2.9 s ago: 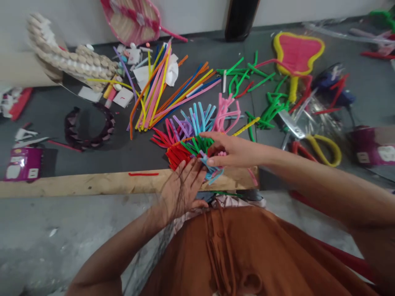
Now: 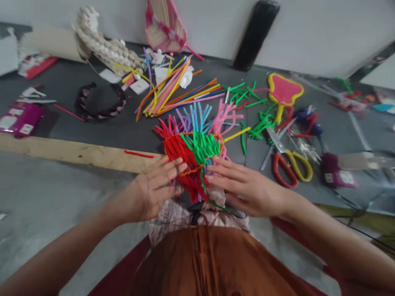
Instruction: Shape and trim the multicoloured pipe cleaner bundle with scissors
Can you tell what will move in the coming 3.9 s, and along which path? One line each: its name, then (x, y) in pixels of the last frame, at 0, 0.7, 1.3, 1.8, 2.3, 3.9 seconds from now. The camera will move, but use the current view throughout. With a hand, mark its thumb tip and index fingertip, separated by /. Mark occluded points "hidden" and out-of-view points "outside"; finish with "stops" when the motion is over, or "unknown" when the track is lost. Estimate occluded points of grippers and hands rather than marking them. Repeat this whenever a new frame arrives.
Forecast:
multicoloured woven pipe cleaner bundle: (196, 150) (198, 148) (207, 155) (207, 156) (205, 155) (208, 147)
left hand: (169, 192)/(182, 195) (215, 184)/(217, 148) (215, 199)/(230, 165) (212, 195)/(227, 164) (218, 196)/(222, 163) unknown
right hand: (226, 192)/(206, 180) (223, 161)/(214, 157) (235, 186)/(228, 188) (235, 176)/(228, 174) (229, 164)/(231, 169) (226, 179)/(217, 138)

